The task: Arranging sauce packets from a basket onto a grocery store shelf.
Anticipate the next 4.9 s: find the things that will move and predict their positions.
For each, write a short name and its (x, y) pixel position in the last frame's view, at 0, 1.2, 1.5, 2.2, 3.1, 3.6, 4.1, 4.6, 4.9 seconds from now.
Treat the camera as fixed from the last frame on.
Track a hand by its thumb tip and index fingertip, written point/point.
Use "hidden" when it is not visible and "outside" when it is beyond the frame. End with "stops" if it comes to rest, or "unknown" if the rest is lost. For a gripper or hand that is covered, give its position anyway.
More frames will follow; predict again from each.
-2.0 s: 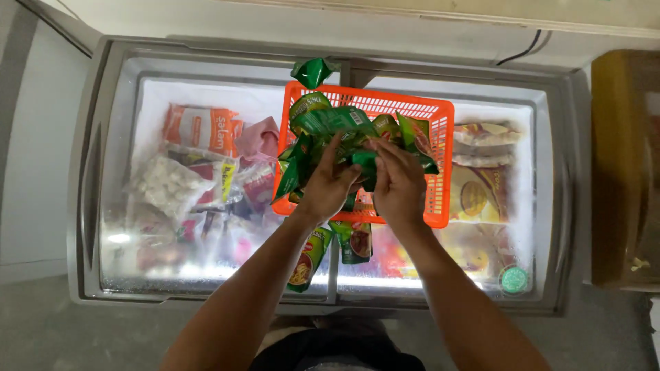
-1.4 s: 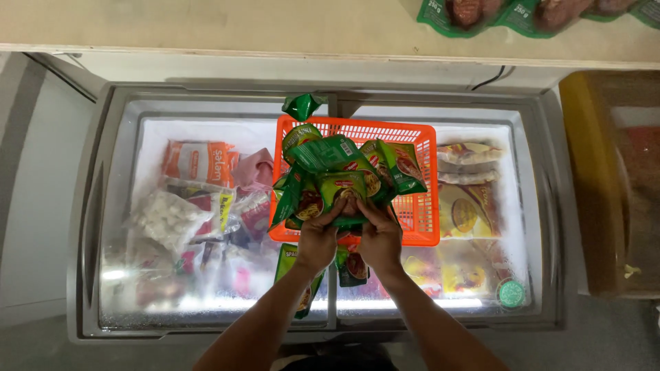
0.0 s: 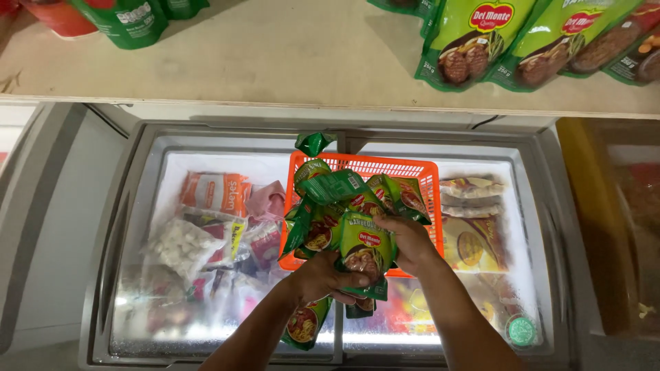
green barbecue sauce pouch: (365, 253) (338, 98) (325, 33) (383, 2) outside stops
green spaghetti sauce pouch: hidden hidden hidden hidden hidden hidden (362, 211) (347, 228) (371, 244)
left hand: (366, 282)/(367, 260) (342, 135)/(349, 110) (328, 55)/(330, 42) (381, 20)/outside (367, 42)/(350, 3) (375, 193)/(372, 184) (361, 253)/(358, 247) (347, 216)/(363, 226) (370, 239)/(376, 236)
right hand: (377, 217)/(369, 215) (397, 56)/(403, 21) (349, 116)/(353, 93) (337, 97)/(336, 90) (341, 121)/(337, 98) (377, 214)/(379, 200) (380, 240)/(368, 221) (366, 235)/(358, 226) (382, 260)/(374, 232)

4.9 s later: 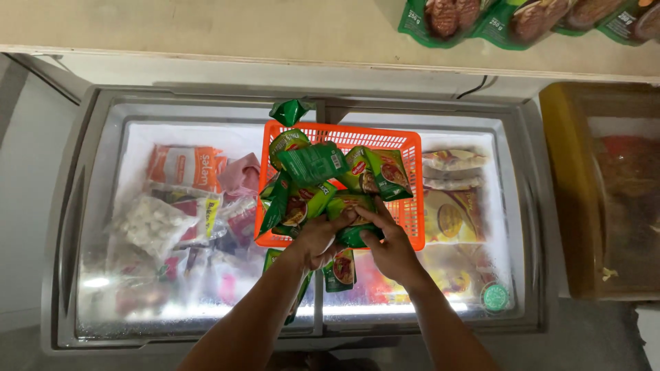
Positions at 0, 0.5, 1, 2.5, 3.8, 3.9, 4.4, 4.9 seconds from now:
green spaghetti sauce pouch: (353, 216) (353, 214) (348, 221) (329, 164) outside outside outside outside
left hand: (351, 211)/(358, 208) (354, 217)/(360, 214) (352, 233)/(352, 220) (335, 193)/(334, 177) outside outside outside outside
right hand: (364, 233)/(357, 204) (370, 237)/(359, 215) (369, 246)/(365, 224) (338, 119)/(327, 115) (342, 94)/(345, 72) (341, 96)/(343, 75) (336, 88)/(334, 76) (354, 108)/(353, 95)

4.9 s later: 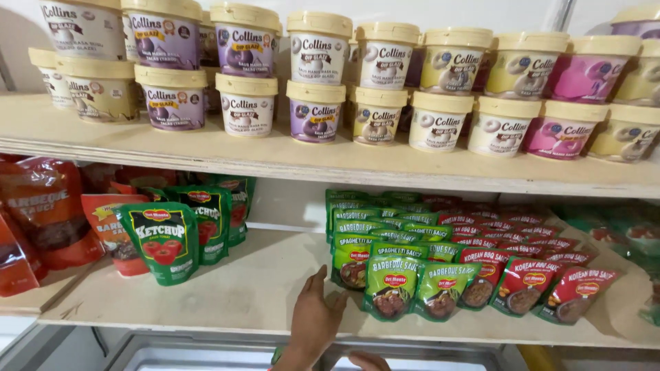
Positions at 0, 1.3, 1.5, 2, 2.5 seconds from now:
left hand: (345, 297)/(322, 270) outside outside outside outside
right hand: (360, 363)/(358, 349) outside outside outside outside

